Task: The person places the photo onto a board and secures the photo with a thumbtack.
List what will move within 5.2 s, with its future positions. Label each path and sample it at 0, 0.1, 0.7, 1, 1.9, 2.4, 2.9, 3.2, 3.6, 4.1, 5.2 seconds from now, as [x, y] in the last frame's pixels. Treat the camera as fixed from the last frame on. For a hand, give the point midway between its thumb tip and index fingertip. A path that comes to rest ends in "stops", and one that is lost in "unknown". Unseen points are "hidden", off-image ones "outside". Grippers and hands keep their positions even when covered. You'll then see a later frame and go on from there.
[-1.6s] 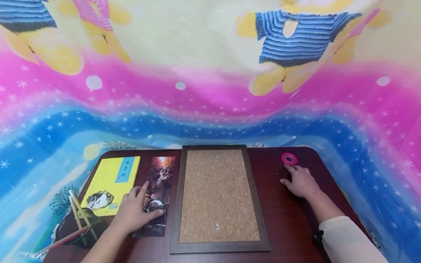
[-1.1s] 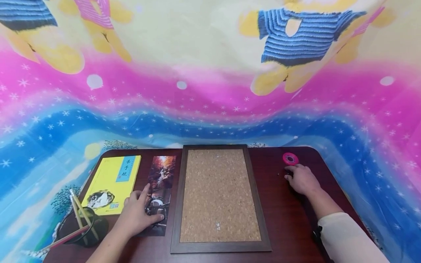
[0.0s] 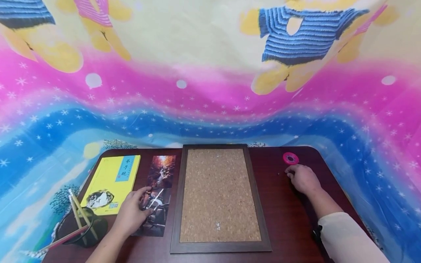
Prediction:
motorcycle photo: [153, 211] [153, 211] [155, 211] [156, 207] [170, 194] [180, 188] [189, 182] [195, 177] [202, 174] [210, 169] [217, 165]
small thumbtack: [286, 173] [286, 173] [283, 171] [281, 170] [271, 168] [262, 166] [254, 163] [248, 160] [242, 158] [235, 157] [228, 152]
left hand: [151, 201] [151, 201] [153, 198] [153, 195] [167, 182] [176, 177] [186, 171] [193, 167] [200, 163] [207, 158] [214, 155]
right hand: [290, 174] [290, 174] [287, 171] [285, 171] [275, 168] [266, 166] [256, 162] [251, 160] [245, 158] [239, 157] [231, 154]

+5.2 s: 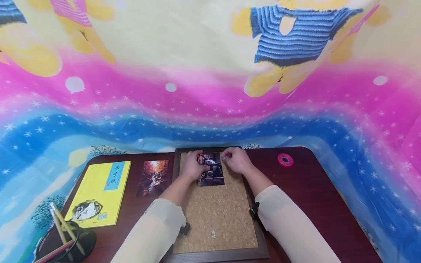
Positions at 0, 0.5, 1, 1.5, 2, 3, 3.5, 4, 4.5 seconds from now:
small thumbtack: [222, 156] [218, 155] [212, 154] stops
right hand: [225, 157] [221, 156] [214, 154] [212, 154] [211, 153] [212, 153] [214, 155] stops

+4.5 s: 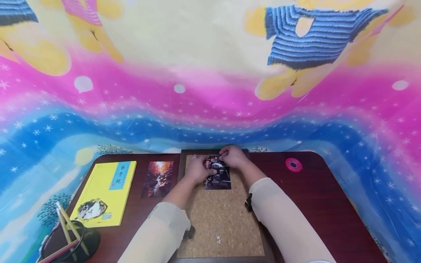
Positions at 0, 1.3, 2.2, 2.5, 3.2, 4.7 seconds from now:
left hand: [214, 163] [186, 171] [161, 178] [157, 180] [156, 181] [151, 181]
right hand: [222, 157] [250, 166] [275, 173] [284, 177] [289, 182] [282, 181]

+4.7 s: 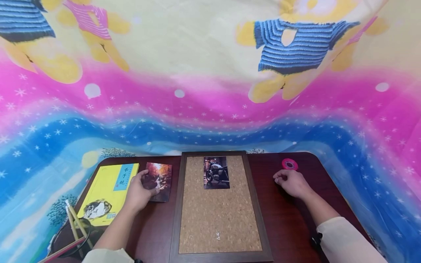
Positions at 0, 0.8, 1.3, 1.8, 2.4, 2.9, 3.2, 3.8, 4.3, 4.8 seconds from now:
autumn forest stream photo: [159, 182] [175, 189] [186, 195] [195, 200] [203, 208] [210, 210] [213, 213] [217, 213] stops
small thumbtack: [274, 178] [273, 179] [269, 180] [261, 181] [252, 180] [244, 181] [240, 182] [228, 185] [219, 189] [216, 191]
left hand: [153, 181] [170, 186] [182, 192] [190, 196] [199, 203] [204, 207] [206, 210] [210, 213] stops
right hand: [278, 180] [277, 180] [273, 181] [266, 182] [256, 181] [246, 183] [242, 184] [231, 186] [223, 191] [220, 193]

